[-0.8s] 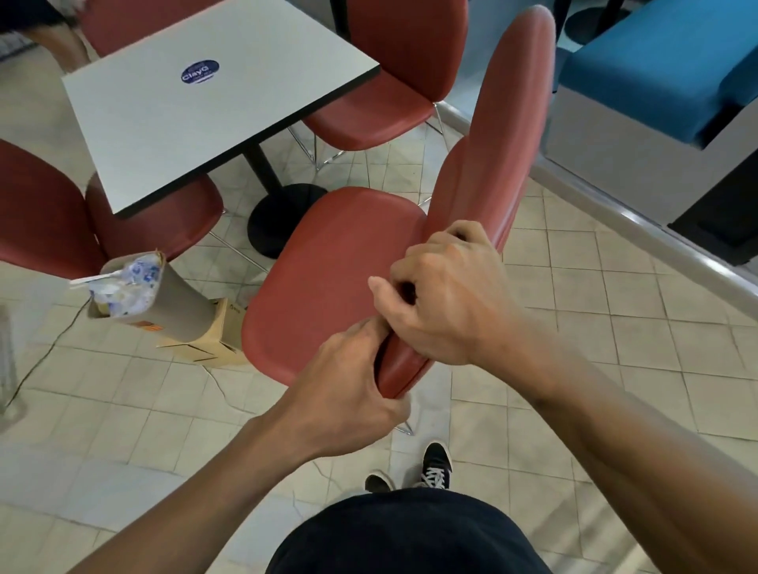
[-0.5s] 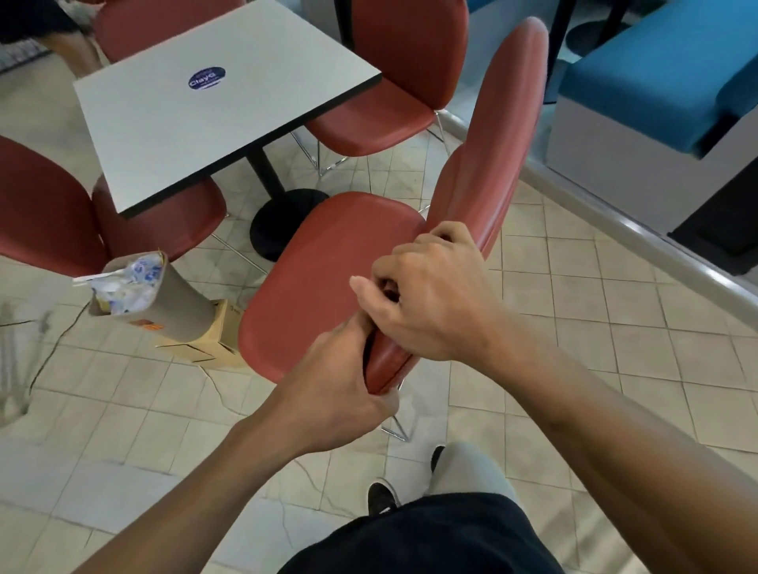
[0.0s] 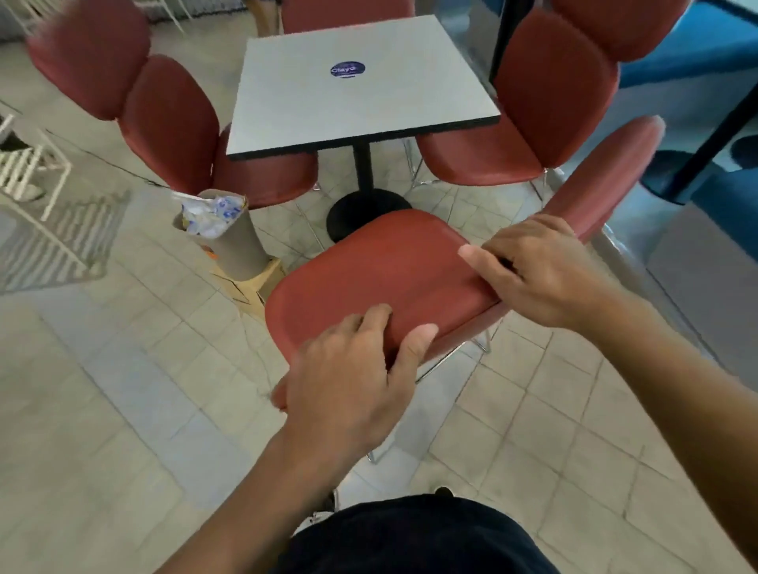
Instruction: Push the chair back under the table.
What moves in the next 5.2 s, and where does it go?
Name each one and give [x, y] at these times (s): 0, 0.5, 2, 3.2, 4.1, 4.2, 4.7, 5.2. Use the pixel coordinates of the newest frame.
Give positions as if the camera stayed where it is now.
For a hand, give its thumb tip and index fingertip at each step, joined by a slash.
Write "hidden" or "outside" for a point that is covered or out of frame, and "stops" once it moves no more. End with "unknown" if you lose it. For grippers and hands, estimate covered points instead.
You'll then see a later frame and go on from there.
red padded chair with chrome legs: [432, 296] [427, 303] [365, 265] [341, 210] [348, 180] [348, 179] [336, 175] [329, 188]
left hand: [429, 320]/[398, 304] [388, 303]/[374, 332] [310, 250]/[305, 281] [279, 180]/[279, 205] [293, 145]/[289, 171] [290, 142]/[287, 168] [280, 134]/[279, 157] [287, 139]/[286, 160]
right hand: [468, 243]/[500, 280] [483, 232]/[516, 270] [387, 232]/[417, 261] [396, 166]/[412, 195] [397, 129]/[409, 153] [396, 127]/[408, 155] [383, 123]/[395, 151] [381, 124]/[394, 145]

